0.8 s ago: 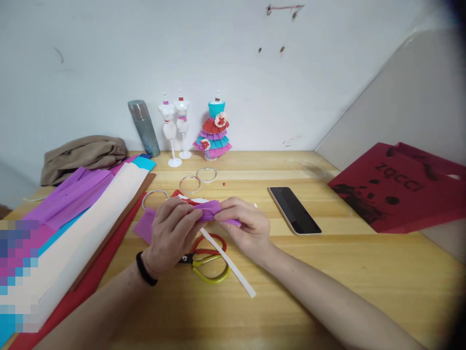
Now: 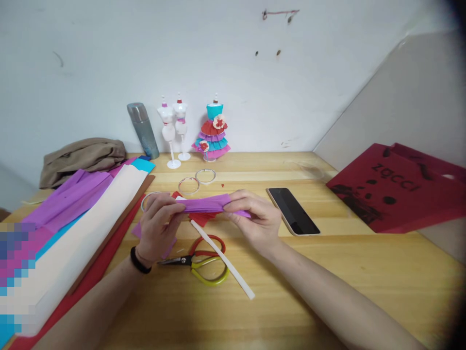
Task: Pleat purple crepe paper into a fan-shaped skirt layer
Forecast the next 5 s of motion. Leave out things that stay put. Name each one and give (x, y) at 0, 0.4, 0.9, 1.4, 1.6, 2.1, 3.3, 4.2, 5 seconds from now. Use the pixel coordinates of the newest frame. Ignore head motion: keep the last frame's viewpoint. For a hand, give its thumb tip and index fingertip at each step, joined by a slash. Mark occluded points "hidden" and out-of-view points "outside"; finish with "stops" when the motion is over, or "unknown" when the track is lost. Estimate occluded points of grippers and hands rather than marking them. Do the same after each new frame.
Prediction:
pleated purple crepe paper: (206, 205) (206, 202) (204, 205) (205, 206) (204, 205) (205, 203) (205, 207) (203, 200) (203, 195)
left hand: (183, 209)/(185, 209) (192, 215)/(190, 206) (189, 213)/(188, 213) (188, 214)/(192, 216) (187, 214)/(191, 216) (189, 215)/(194, 215) (188, 214)/(201, 203) (183, 206)/(187, 203) (186, 203)/(179, 199)
right hand: (226, 209)/(223, 215) (233, 207)/(224, 213) (226, 215)/(217, 220) (225, 216)/(216, 221) (224, 214)/(215, 218) (223, 209)/(219, 214) (217, 215)/(215, 220) (221, 206)/(222, 208) (223, 204)/(224, 205)

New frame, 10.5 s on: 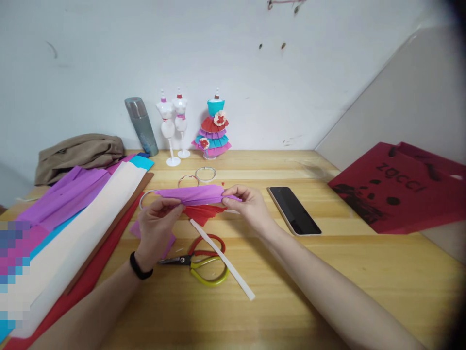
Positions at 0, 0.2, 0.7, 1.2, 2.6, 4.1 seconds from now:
right hand: (221, 200)/(224, 198) (222, 200)/(225, 197) (225, 199)/(228, 198) (224, 199)/(227, 198) (224, 197)/(216, 191) (219, 202)/(219, 193)

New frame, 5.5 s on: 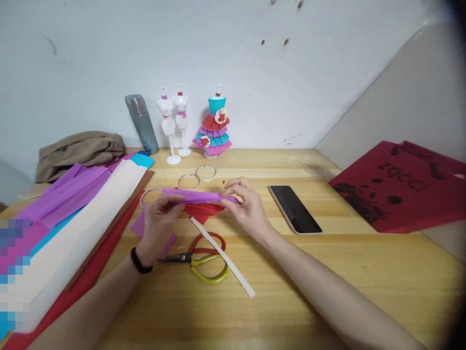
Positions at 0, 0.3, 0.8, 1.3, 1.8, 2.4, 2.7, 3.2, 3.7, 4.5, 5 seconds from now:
pleated purple crepe paper: (200, 196) (201, 198) (209, 211) (204, 216) (203, 218) (200, 211) (198, 207) (197, 204) (204, 210) (201, 219) (205, 216)
left hand: (184, 204)/(183, 199) (184, 204)/(185, 198) (205, 223)/(210, 207) (190, 217)/(205, 206) (195, 220)/(206, 216) (189, 214)/(197, 211) (189, 211)/(194, 208) (186, 210)/(192, 203) (194, 218)/(201, 211) (185, 197)/(193, 205) (201, 216)/(201, 214)
right hand: (222, 198)/(223, 201) (224, 198)/(223, 204) (214, 212)/(213, 217) (213, 214)/(212, 222) (207, 220)/(199, 216) (219, 208)/(216, 210) (228, 207)/(222, 186) (217, 211)/(224, 214) (197, 225)/(199, 232) (213, 208)/(213, 218) (211, 210)/(211, 220)

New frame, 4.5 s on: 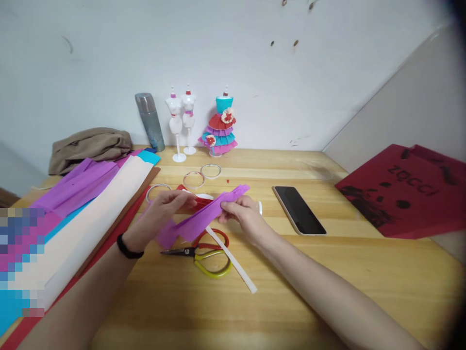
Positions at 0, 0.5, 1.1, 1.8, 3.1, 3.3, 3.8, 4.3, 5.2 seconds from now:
pleated purple crepe paper: (206, 214) (211, 211) (212, 211) (214, 209) (213, 208) (214, 207) (216, 206) (219, 206) (211, 215)
left hand: (191, 192)/(198, 200) (206, 211)/(206, 209) (205, 210)/(204, 217) (207, 217)/(211, 220) (209, 217)/(210, 218) (204, 217)/(210, 220) (207, 218)/(214, 212) (204, 216)/(212, 214) (220, 219)/(212, 234)
right hand: (218, 204)/(218, 214) (216, 206)/(216, 216) (214, 208)/(213, 218) (212, 206)/(212, 219) (213, 208)/(212, 219) (215, 203)/(214, 219) (218, 200)/(210, 218) (210, 207)/(208, 220) (212, 209)/(214, 225)

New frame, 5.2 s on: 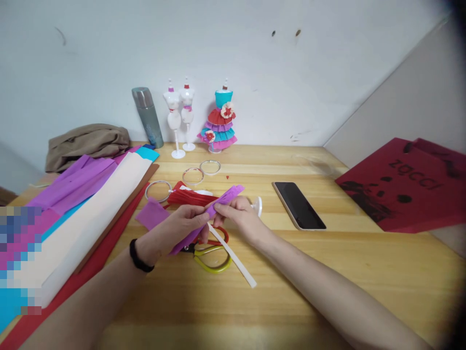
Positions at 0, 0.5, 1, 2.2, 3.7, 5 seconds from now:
pleated purple crepe paper: (210, 211) (211, 206) (208, 206) (198, 189) (222, 190) (217, 186)
left hand: (220, 215)/(211, 230) (211, 212)/(204, 226) (203, 209)/(199, 221) (204, 206)/(205, 206) (237, 196)/(223, 210) (225, 193)/(220, 199)
right hand: (211, 205)/(213, 221) (207, 210)/(210, 212) (244, 175)/(239, 180) (228, 190)/(224, 189) (221, 193)/(216, 213) (215, 200)/(211, 205)

